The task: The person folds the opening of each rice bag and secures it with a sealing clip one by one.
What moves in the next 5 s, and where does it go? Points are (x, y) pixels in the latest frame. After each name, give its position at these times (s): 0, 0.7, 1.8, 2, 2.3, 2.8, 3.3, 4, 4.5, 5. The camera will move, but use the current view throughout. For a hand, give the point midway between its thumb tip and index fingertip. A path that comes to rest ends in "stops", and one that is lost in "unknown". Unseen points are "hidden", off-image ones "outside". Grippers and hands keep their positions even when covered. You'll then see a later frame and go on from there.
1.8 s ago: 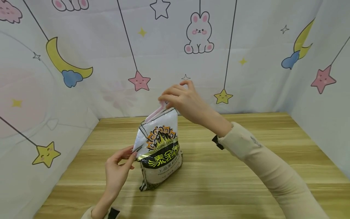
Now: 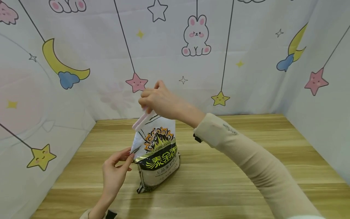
pale pink sealing clip: (147, 115) (145, 115) (143, 120) (142, 120) (140, 123) (138, 129) (136, 134) (134, 140) (134, 140) (133, 142)
left hand: (131, 151) (131, 150) (125, 148) (124, 148) (124, 147) (121, 147) stops
right hand: (143, 111) (139, 116) (134, 123) (133, 124) (132, 128) (129, 136) (128, 141) (125, 149) (125, 150) (124, 152)

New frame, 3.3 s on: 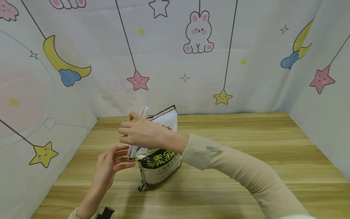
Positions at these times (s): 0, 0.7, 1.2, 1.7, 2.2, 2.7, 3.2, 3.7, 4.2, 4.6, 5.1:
pale pink sealing clip: (137, 133) (136, 138) (135, 139) (134, 141) (133, 140) (133, 140) stops
left hand: (122, 145) (121, 145) (121, 145) (121, 145) (121, 145) (122, 146) (123, 148) (125, 148) (126, 153) stops
right hand: (129, 140) (126, 147) (126, 149) (125, 151) (126, 149) (124, 145) (127, 134) (130, 131) (133, 122) (134, 117) (134, 118)

